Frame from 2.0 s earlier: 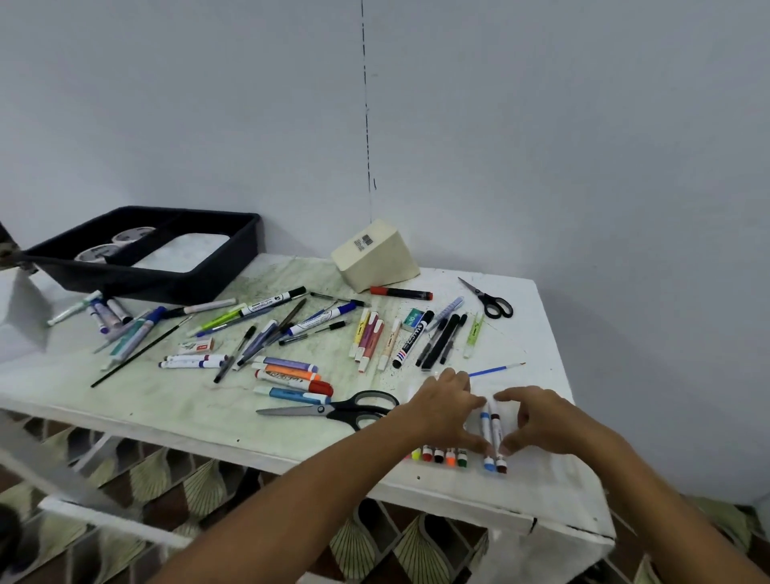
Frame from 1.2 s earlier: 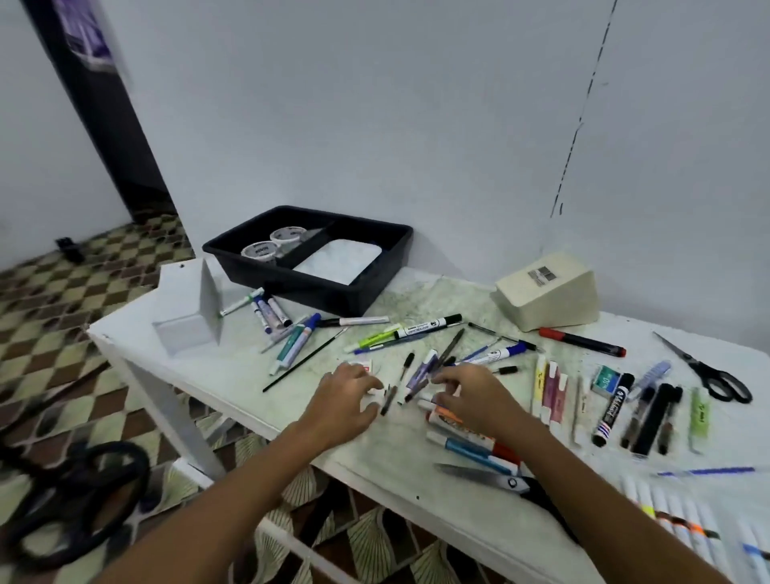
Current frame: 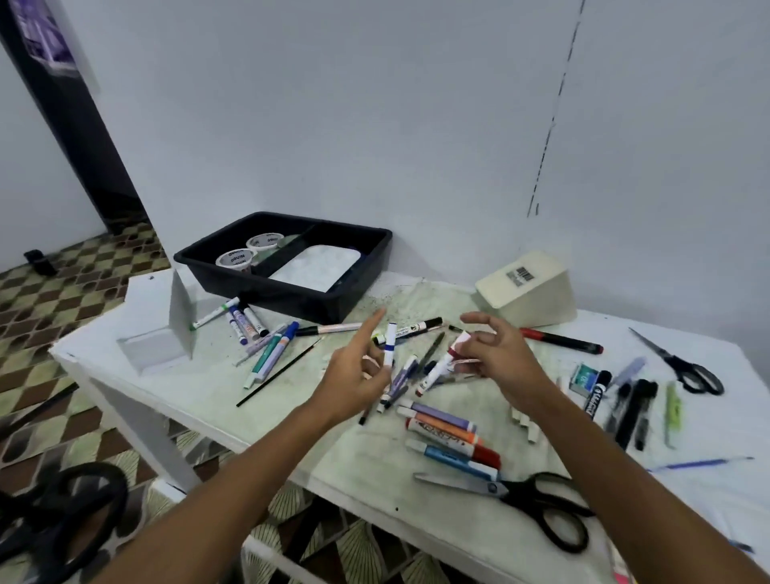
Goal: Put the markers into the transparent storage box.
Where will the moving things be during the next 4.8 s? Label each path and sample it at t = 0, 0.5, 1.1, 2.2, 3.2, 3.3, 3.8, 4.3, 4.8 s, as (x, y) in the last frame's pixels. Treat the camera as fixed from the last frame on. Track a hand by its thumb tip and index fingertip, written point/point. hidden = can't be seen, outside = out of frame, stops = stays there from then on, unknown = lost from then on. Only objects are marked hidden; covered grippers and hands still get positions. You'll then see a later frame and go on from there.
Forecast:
white marker with dark blue cap: (389, 359) (680, 493) outside outside stops
white marker with dark red cap: (442, 364) (746, 514) outside outside stops
left hand: (386, 363)/(384, 305) (666, 491)/(657, 429) outside/(755, 497) outside/(752, 527) outside/(716, 505) (686, 527)/(663, 467) (374, 394)/(371, 363) (259, 376)/(264, 364) (253, 374)/(259, 363)
right hand: (455, 347)/(457, 322) (717, 471)/(702, 442) outside outside/(759, 512) (717, 515)/(700, 462) (674, 497)/(655, 450) (429, 386)/(425, 370) (282, 355)/(280, 343) (254, 332)/(253, 328)

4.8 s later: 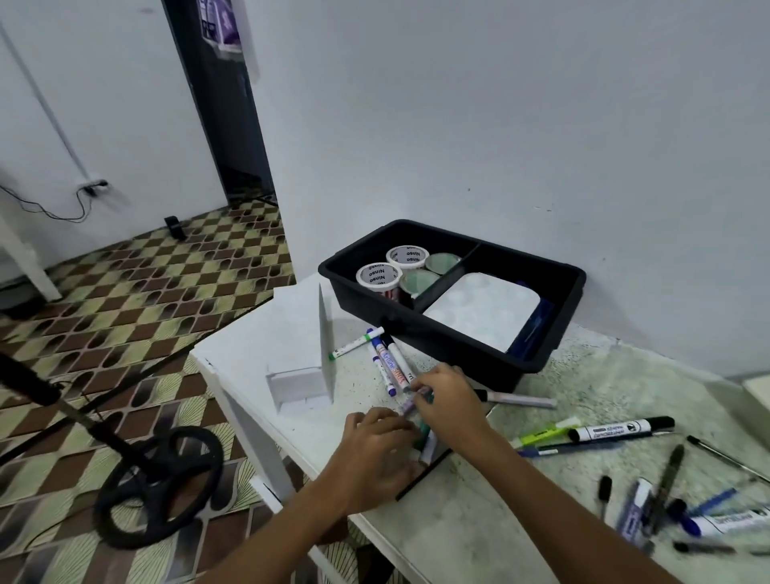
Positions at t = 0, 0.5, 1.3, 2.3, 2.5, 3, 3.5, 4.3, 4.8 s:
white marker with purple cap: (384, 374) (381, 366) (367, 417) (352, 434) (370, 435) (742, 565) outside outside hidden
white marker with green cap: (356, 343) (356, 343) (356, 343) (371, 360) (419, 383) outside outside hidden hidden
left hand: (421, 459)/(424, 439) (366, 422)/(368, 404) (383, 418)/(353, 380) (365, 439)/(344, 391) (386, 442)/(364, 392) outside/(738, 491) unknown
right hand: (414, 389)/(409, 380) (384, 375)/(396, 367) (393, 383)/(390, 363) (384, 358)/(383, 351) (428, 391)/(425, 380) outside outside unknown

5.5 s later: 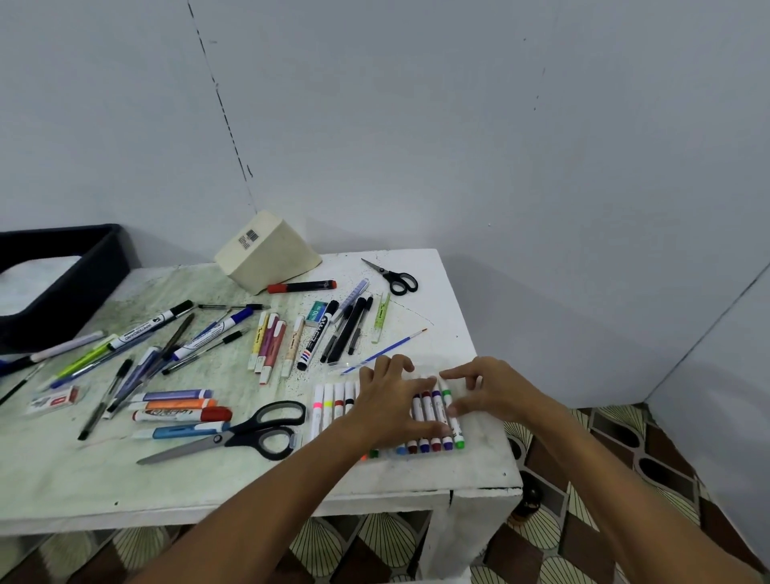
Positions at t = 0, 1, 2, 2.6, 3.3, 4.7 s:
transparent marker storage box: (390, 417) (387, 411) (380, 412) (374, 401) (375, 400) (321, 360)
left hand: (450, 427)/(432, 373) (336, 395)/(299, 352) (387, 463)/(386, 387) (374, 461)/(373, 394) (352, 442)/(357, 396) (296, 410)/(302, 377)
right hand: (444, 411)/(439, 373) (446, 404)/(442, 378) (408, 374)/(407, 360) (398, 422)/(399, 386) (405, 436)/(407, 390) (324, 337)/(313, 307)

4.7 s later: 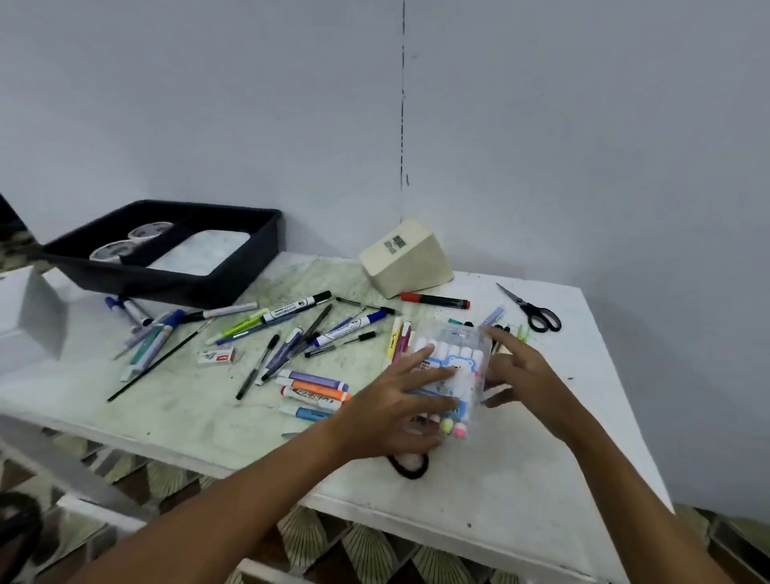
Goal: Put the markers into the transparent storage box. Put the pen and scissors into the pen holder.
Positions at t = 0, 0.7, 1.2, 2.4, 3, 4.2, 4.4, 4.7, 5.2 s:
transparent marker storage box: (448, 379) (207, 252) (185, 249) (186, 257) (150, 252) (171, 251) stops
cream pen holder: (405, 258) (405, 258) (405, 258) (405, 258) (405, 258) (376, 239) (358, 238) (342, 231) (342, 238)
left hand: (445, 432)/(454, 399) (173, 271)/(182, 243) (137, 256)/(163, 244) (139, 265)/(162, 255) (189, 258)/(190, 253) (356, 238)/(331, 211) (333, 238)/(318, 213) (324, 239)/(327, 224) (328, 266)/(333, 234)
right hand: (481, 364)/(474, 330) (208, 240)/(225, 212) (181, 237)/(198, 223) (189, 251)/(210, 243) (205, 244)/(214, 236) (379, 248)/(429, 233) (367, 224)/(382, 223) (337, 248)/(366, 207) (332, 268)/(369, 219)

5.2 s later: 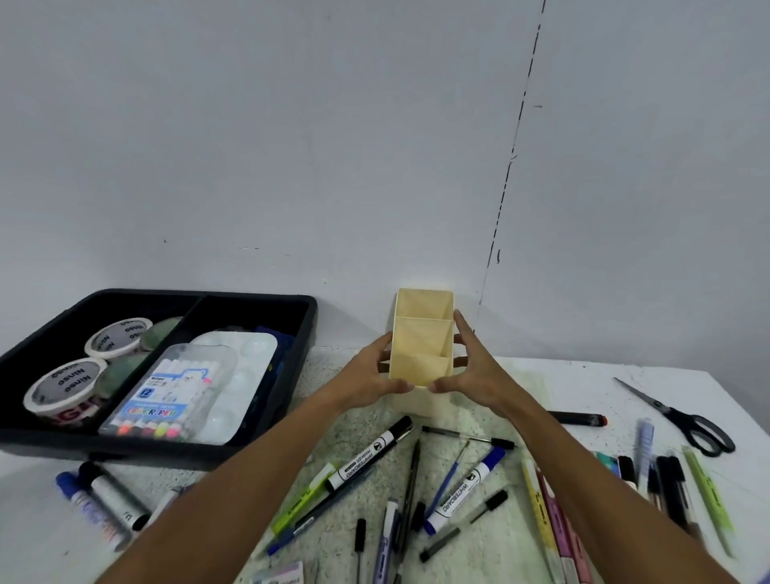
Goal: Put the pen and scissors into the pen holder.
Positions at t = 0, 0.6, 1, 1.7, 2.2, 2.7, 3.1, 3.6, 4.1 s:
large black-handled scissors: hidden outside outside outside outside (640, 471) (533, 367) (418, 248) (427, 303)
small black-handled scissors: (679, 419) (679, 419) (679, 419) (679, 419) (678, 418) (676, 401) (590, 330) (450, 260) (444, 281)
left hand: (415, 388)/(406, 334) (410, 384)/(390, 314) (486, 469)/(469, 412) outside (759, 578)/(710, 485) (664, 440)/(640, 387) (541, 349)/(521, 287) (419, 244)/(414, 187) (442, 273)/(438, 237)
right hand: (423, 392)/(453, 310) (426, 393)/(450, 321) (512, 436)/(507, 389) (695, 533)/(674, 505) (734, 451)/(722, 431) (698, 430)/(720, 400) (603, 323)/(620, 294) (454, 251)/(462, 217) (437, 282)/(445, 258)

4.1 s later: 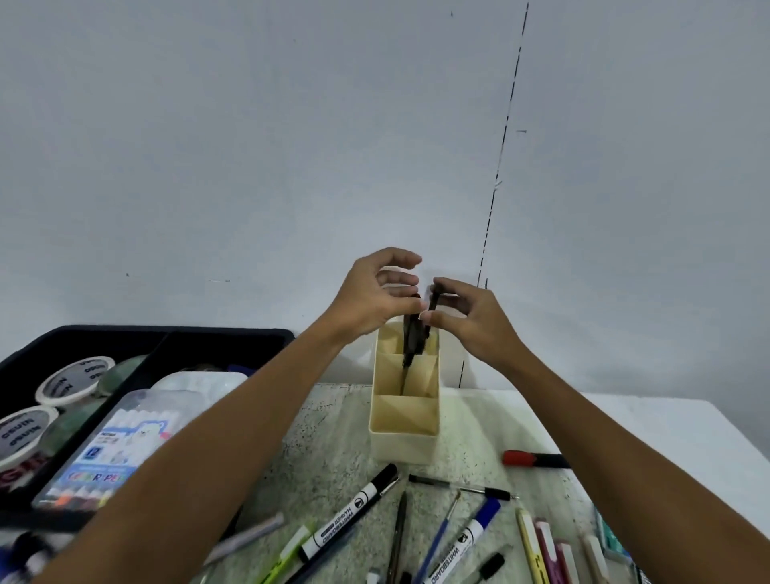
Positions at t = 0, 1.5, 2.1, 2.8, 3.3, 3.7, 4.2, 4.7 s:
large black-handled scissors: (410, 343) (405, 263) (415, 330) (434, 322) stops
small black-handled scissors: (430, 313) (437, 305) (435, 333) (436, 331) (437, 338) stops
left hand: (425, 310)/(421, 270) (421, 286)/(402, 199) (434, 367)/(425, 292) (454, 348)/(445, 280) (444, 357)/(420, 296) (435, 391)/(416, 327) outside/(449, 547) (417, 575)/(414, 531)
right hand: (421, 318)/(429, 290) (435, 300)/(447, 265) (427, 348)/(432, 305) (433, 351)/(431, 319) (432, 347)/(446, 325) (453, 375)/(465, 340) (500, 511)/(485, 497) (456, 515)/(449, 507)

